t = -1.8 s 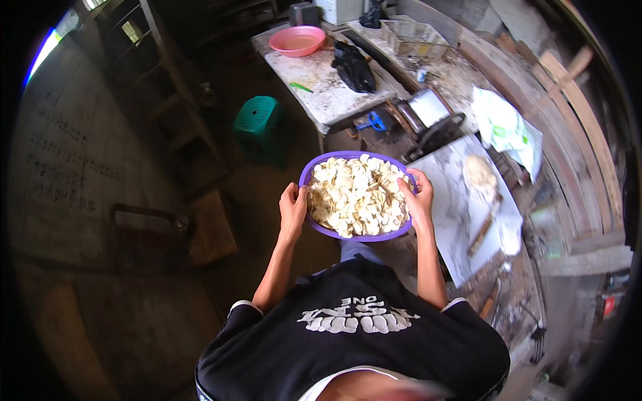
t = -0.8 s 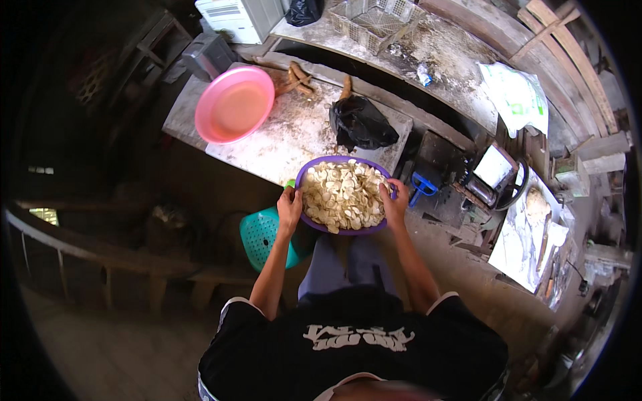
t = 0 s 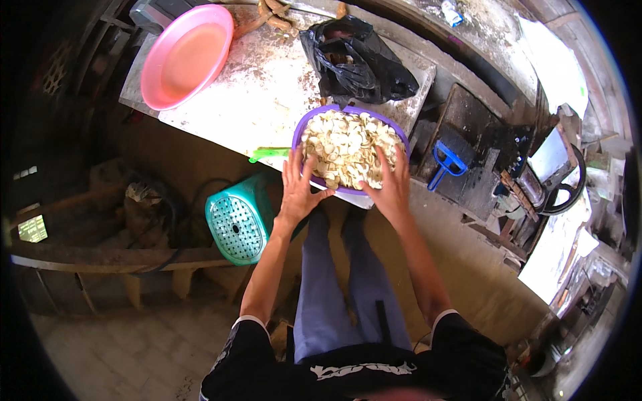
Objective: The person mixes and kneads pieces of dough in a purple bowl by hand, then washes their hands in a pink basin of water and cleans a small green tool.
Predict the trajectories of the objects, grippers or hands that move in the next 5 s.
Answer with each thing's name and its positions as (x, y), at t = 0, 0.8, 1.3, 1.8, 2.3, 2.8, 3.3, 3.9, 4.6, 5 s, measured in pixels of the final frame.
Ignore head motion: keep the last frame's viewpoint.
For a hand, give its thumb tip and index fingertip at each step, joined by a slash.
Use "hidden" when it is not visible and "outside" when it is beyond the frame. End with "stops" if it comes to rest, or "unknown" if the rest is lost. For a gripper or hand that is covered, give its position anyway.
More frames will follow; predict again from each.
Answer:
left hand: (330, 192)/(312, 153) (331, 163)/(341, 134) (341, 174)/(344, 120) (330, 161)/(339, 135) (340, 160)/(345, 127) (351, 167)/(347, 118) (341, 151)/(346, 122) (340, 170)/(341, 129) (345, 167)/(331, 118) (341, 162)/(330, 121)
right hand: (368, 180)/(387, 148) (361, 167)/(355, 137) (359, 164)/(347, 129) (361, 154)/(351, 137) (368, 160)/(361, 133) (364, 161)/(353, 121) (363, 144)/(353, 122) (360, 161)/(358, 128) (362, 164)/(357, 120) (358, 158)/(355, 128)

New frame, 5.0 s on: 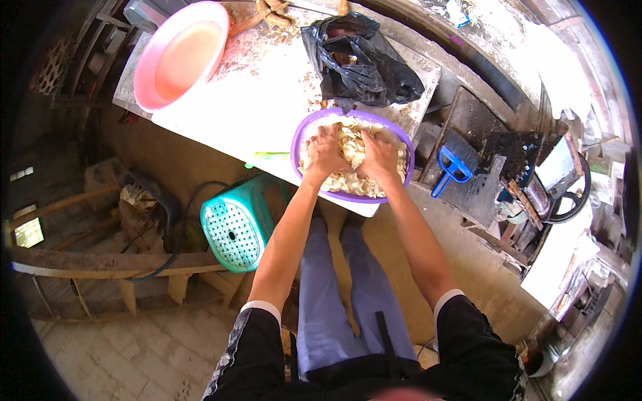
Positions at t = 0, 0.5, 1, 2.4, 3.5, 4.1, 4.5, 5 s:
pile of pale cassava slices: (352, 154) (358, 151) (363, 158) (365, 155) (359, 148) (361, 159) (360, 152) (357, 147)
left hand: (348, 171)/(335, 126) (347, 164)/(347, 129) (350, 181)/(355, 148) (348, 167)/(357, 138) (337, 154)/(352, 129) (348, 172)/(357, 142) (354, 188)/(353, 127) (340, 156)/(345, 128)
right hand: (365, 167)/(363, 134) (376, 161)/(370, 135) (377, 176)/(376, 149) (379, 172)/(380, 142) (378, 152)/(368, 133) (370, 184)/(368, 151) (374, 180)/(362, 137) (373, 161)/(368, 133)

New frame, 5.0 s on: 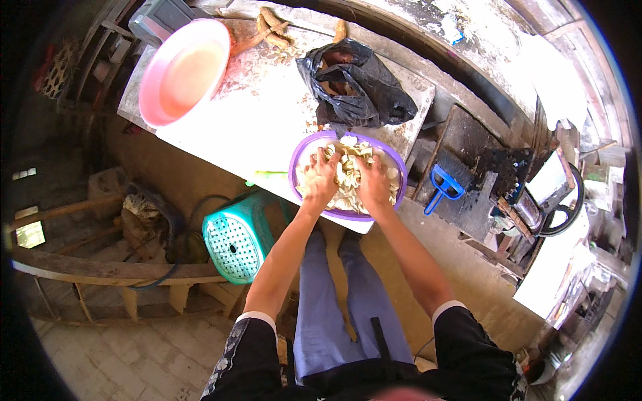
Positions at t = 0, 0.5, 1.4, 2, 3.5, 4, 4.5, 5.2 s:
pile of pale cassava slices: (348, 174) (354, 179) (347, 177) (345, 176) (358, 186) (360, 186) (354, 181) (352, 179)
left hand: (333, 182)/(337, 157) (342, 192)/(344, 166) (350, 209)/(338, 161) (342, 200)/(340, 164) (344, 199)/(353, 170) (350, 208)/(354, 162) (347, 213)/(345, 163) (337, 202)/(341, 162)
right hand: (363, 186)/(359, 161) (363, 195)/(361, 169) (358, 190)/(348, 162) (359, 181)/(351, 167) (369, 193)/(374, 168) (381, 202)/(367, 169) (365, 193)/(354, 165) (365, 182)/(356, 164)

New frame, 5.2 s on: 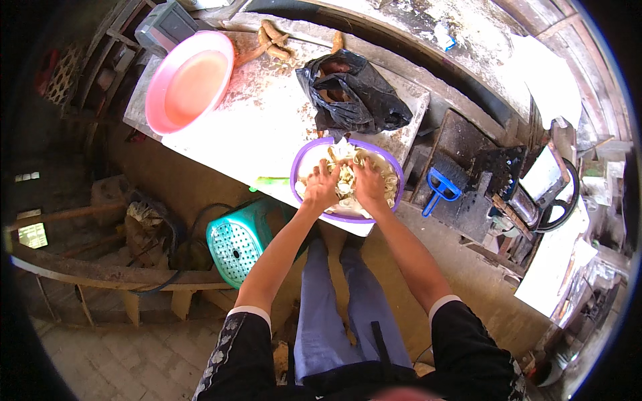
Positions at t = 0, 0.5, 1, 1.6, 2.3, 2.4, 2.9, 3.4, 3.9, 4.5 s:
pile of pale cassava slices: (347, 178) (346, 187) (346, 194) (347, 188) (342, 189) (344, 188) (345, 188) (345, 182) (344, 187) (342, 188)
left hand: (334, 201)/(337, 163) (331, 198)/(335, 174) (334, 202)/(339, 173) (346, 188)/(339, 165) (340, 197)/(333, 170) (340, 197)/(333, 170) (329, 186)/(325, 163) (331, 175)/(325, 154) (336, 183)/(327, 161) (327, 178)/(323, 158)
right hand: (359, 181)/(350, 164) (355, 193)/(358, 169) (358, 191)/(355, 175) (347, 186)/(352, 166) (343, 195)/(346, 184) (340, 195)/(343, 187) (345, 195)/(349, 184) (363, 185)/(364, 169) (362, 177)/(365, 170) (361, 183)/(370, 170)

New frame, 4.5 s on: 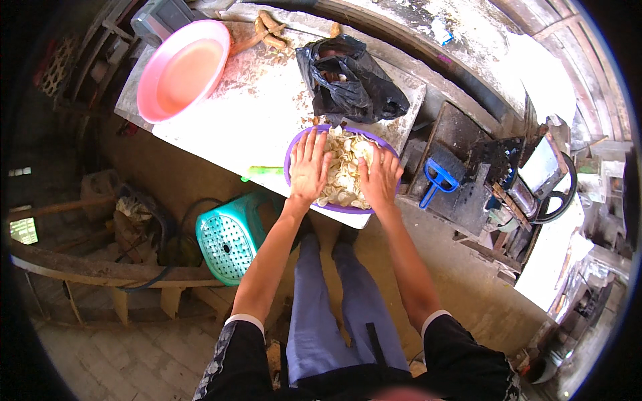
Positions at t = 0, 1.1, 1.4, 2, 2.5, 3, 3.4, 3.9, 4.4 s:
left hand: (327, 157)/(323, 136) (328, 134)/(325, 129) (327, 146)/(323, 157) (370, 175)/(372, 163) (374, 162)/(376, 153) (355, 140)/(356, 140) (357, 140)/(359, 137) (358, 165)/(354, 156) (313, 162)/(342, 151)
right hand: (364, 165)/(373, 150) (357, 175)/(367, 144) (362, 161)/(367, 164) (390, 142)/(380, 129) (395, 138)/(388, 124) (359, 183)/(359, 177) (371, 174)/(373, 169) (372, 165)/(372, 160) (357, 188)/(361, 178)

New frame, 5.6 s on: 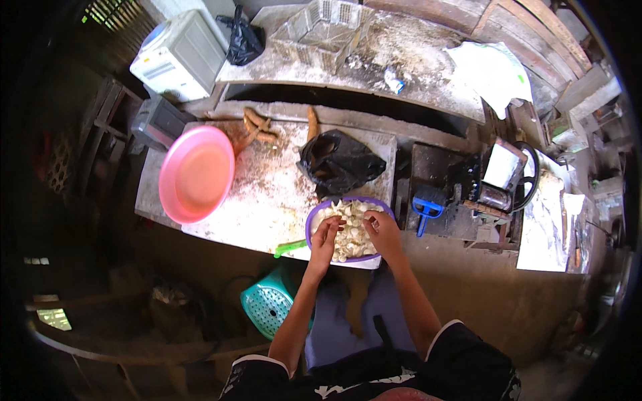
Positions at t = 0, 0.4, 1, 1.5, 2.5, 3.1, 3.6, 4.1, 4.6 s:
small blue and white packet: (394, 80) (394, 80) (392, 77) (394, 78) (362, 232) (390, 246) (422, 263) (386, 237) (343, 218)
left hand: (337, 224)/(343, 220) (420, 119)/(420, 119) (411, 43)/(410, 46) (402, 38)/(401, 39) (340, 373)/(344, 356) (467, 357)/(469, 349) (493, 337)/(496, 331) (392, 347)/(390, 338) (316, 330)/(310, 321)
right hand: (366, 226)/(368, 218) (428, 132)/(428, 128) (413, 50)/(419, 47) (418, 40)/(420, 38) (388, 369)/(393, 349) (498, 326)/(478, 311) (499, 324)/(484, 298) (404, 360)/(425, 322) (348, 350)/(343, 333)

